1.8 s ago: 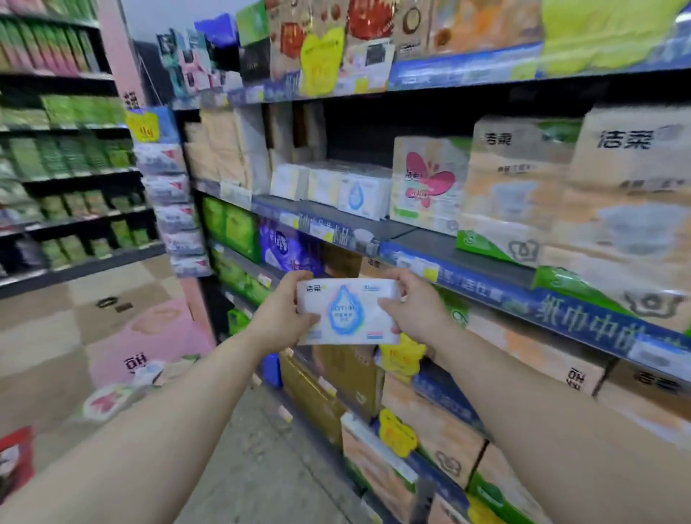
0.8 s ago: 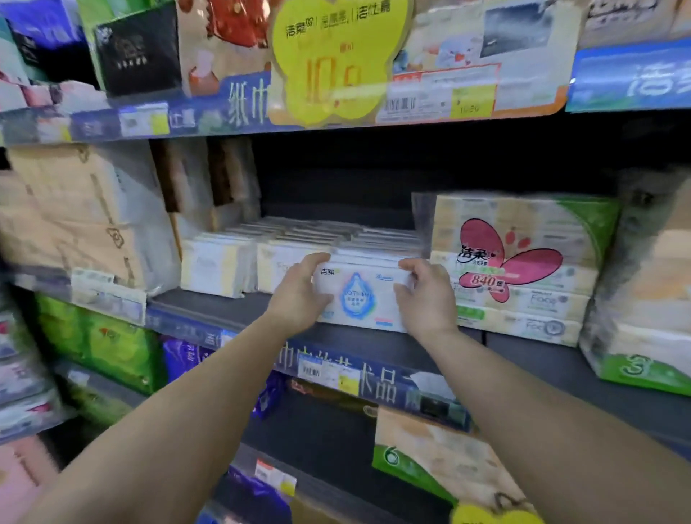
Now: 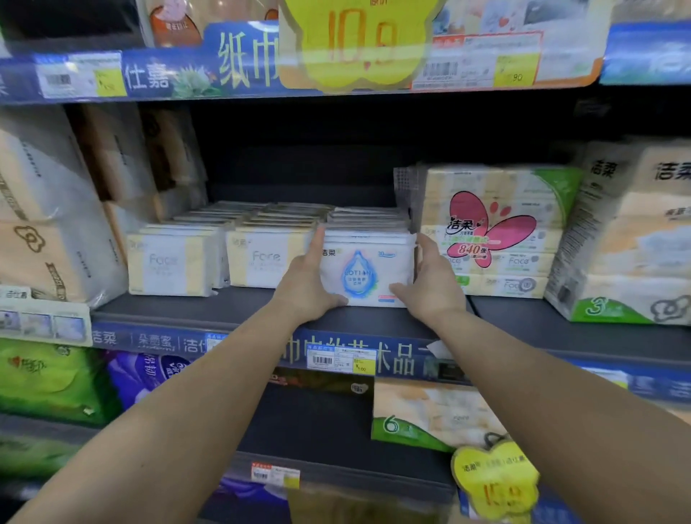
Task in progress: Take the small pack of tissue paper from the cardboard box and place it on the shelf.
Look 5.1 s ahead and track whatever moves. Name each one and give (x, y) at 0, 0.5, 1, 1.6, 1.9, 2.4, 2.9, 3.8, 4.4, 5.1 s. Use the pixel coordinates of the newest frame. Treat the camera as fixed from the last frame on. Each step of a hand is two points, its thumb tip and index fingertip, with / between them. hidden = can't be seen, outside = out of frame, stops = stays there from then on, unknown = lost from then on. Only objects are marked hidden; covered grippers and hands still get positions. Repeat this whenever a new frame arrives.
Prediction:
left hand: (347, 298)/(318, 223) (638, 351)/(600, 299) unknown
right hand: (390, 285)/(417, 233) outside unknown

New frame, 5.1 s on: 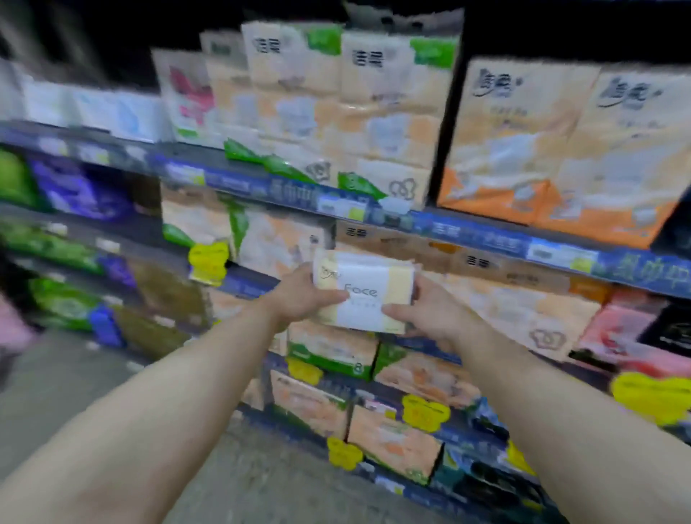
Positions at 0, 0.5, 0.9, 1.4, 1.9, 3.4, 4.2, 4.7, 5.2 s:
bunch of cream and white Face tissue packs: (364, 292) (25, 198) (3, 134) (35, 91) (44, 101) (1, 92) hidden hidden hidden
left hand: (349, 298)/(344, 282) (17, 206)/outside (8, 145)/outside (42, 101)/(23, 89) (63, 120)/(61, 109) (75, 165)/(96, 151) (338, 421)/(400, 393) outside outside
right hand: (380, 305)/(393, 280) (54, 208)/(88, 180) (36, 142)/(49, 118) (65, 101)/(82, 76) (77, 116)/(96, 103) (86, 167)/(108, 162) (348, 477)/(406, 466) outside outside

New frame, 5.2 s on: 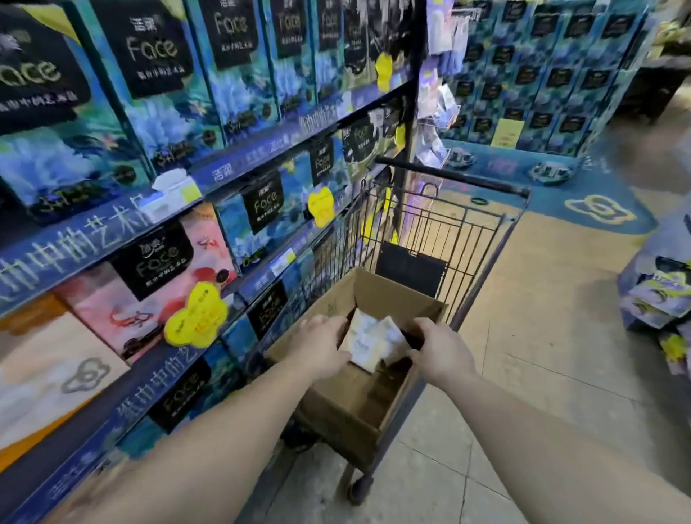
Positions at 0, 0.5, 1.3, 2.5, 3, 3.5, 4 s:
bunch of cream and white Face tissue packs: (364, 348) (364, 348) (368, 353) (367, 327) (339, 288) outside hidden
left hand: (352, 348)/(345, 315) (355, 315)/(353, 299) (356, 352)/(350, 349) (355, 324)/(349, 317) (329, 293)/(303, 279) outside unknown
right hand: (406, 348)/(409, 317) (388, 320)/(393, 307) (375, 349)/(394, 344) (370, 317)/(396, 319) (343, 285)/(362, 274) outside unknown

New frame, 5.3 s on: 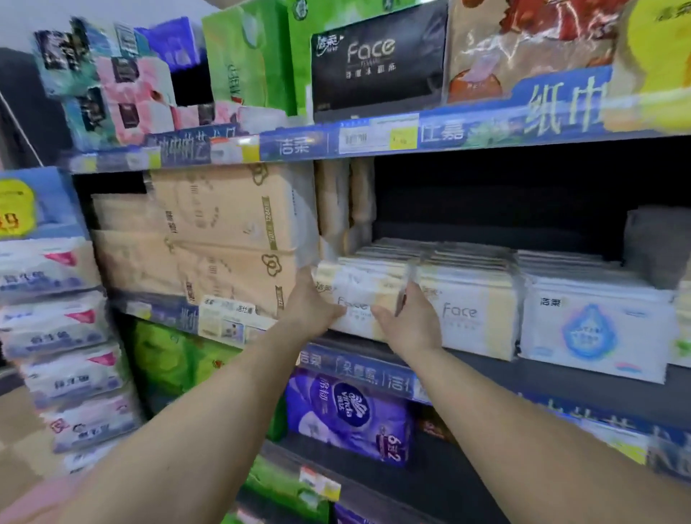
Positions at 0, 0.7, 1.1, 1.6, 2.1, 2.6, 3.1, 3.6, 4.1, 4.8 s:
left hand: (345, 306)/(320, 268) (349, 302)/(330, 279) (350, 317)/(334, 267) (365, 337)/(340, 289) outside unknown
right hand: (375, 304)/(395, 291) (368, 306)/(404, 287) (374, 309)/(394, 269) (405, 337)/(432, 305) outside unknown

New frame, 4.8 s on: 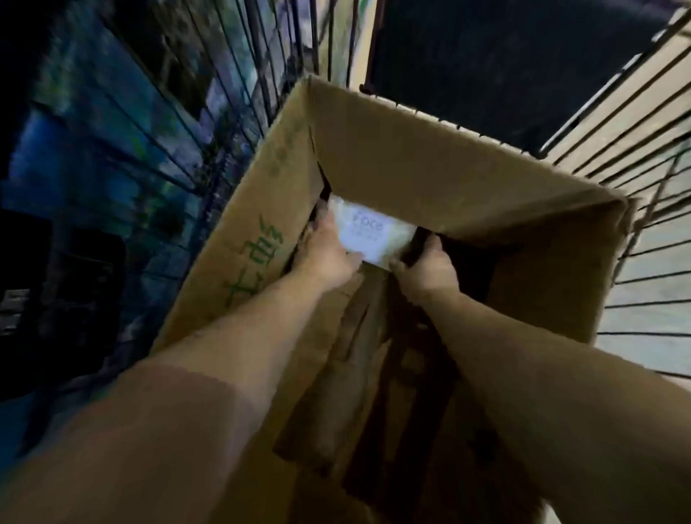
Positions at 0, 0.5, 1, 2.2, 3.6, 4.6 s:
cream and white Face tissue pack: (370, 231) (378, 274) (375, 333) hidden hidden hidden
left hand: (360, 253)/(323, 208) (364, 298)/(323, 260) (347, 351)/(313, 305) unknown
right hand: (394, 259)/(424, 240) (396, 294)/(421, 273) (392, 344)/(428, 309) unknown

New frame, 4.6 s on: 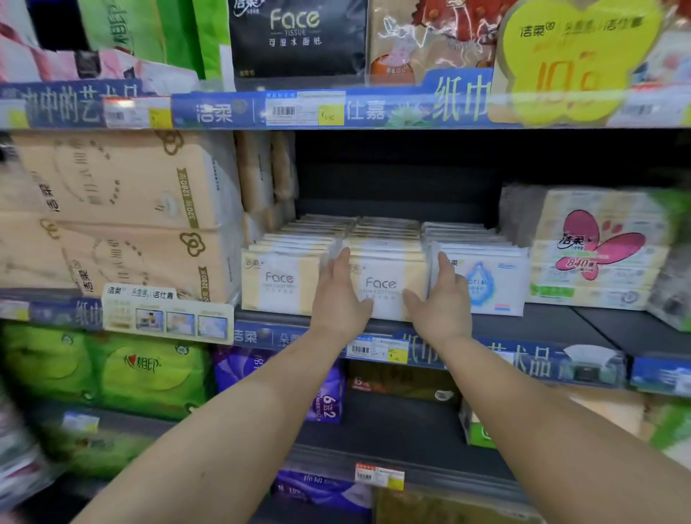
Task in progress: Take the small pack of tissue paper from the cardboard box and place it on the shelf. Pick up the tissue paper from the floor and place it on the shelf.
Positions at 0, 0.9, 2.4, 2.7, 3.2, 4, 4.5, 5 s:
cream and white Face tissue pack: hidden hidden outside outside outside outside outside (99, 451)
left hand: (368, 296)/(341, 244) outside outside outside outside outside outside (50, 463)/(71, 426)
right hand: (407, 288)/(444, 251) outside outside outside outside outside outside outside

